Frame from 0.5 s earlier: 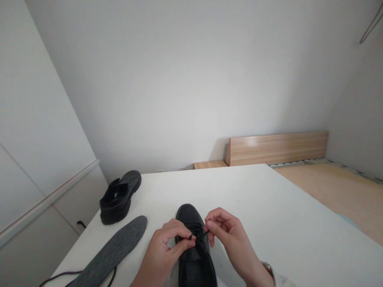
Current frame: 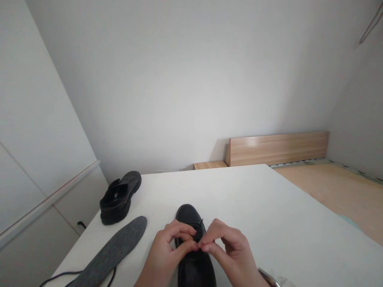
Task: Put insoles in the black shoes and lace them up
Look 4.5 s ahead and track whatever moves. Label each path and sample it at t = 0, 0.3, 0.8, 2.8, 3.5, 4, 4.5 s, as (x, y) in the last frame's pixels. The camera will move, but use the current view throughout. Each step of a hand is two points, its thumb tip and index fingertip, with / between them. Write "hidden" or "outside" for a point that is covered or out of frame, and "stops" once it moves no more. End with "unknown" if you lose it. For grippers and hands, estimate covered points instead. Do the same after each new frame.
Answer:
black shoe with laces: (194, 249) (194, 249) (193, 248) (193, 247) (207, 238) (263, 205) (263, 200)
black shoe without laces: (120, 197) (120, 197) (120, 197) (120, 197) (121, 196) (150, 216) (186, 227)
left hand: (198, 241)/(197, 241) (199, 240)/(200, 249) (190, 245)/(194, 245) (172, 262)/(173, 243) (114, 204)/(116, 201) (150, 237)/(150, 233) (196, 261)/(201, 251)
right hand: (202, 241)/(202, 245) (191, 244)/(191, 230) (209, 254)/(199, 255) (204, 240)/(198, 238) (229, 276)/outside (280, 223)/(277, 222) (280, 217)/(277, 198)

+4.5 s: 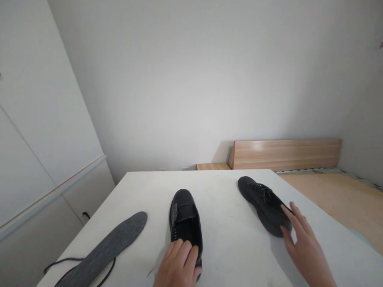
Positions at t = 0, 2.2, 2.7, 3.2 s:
gray felt insole: (106, 250) hidden hidden outside

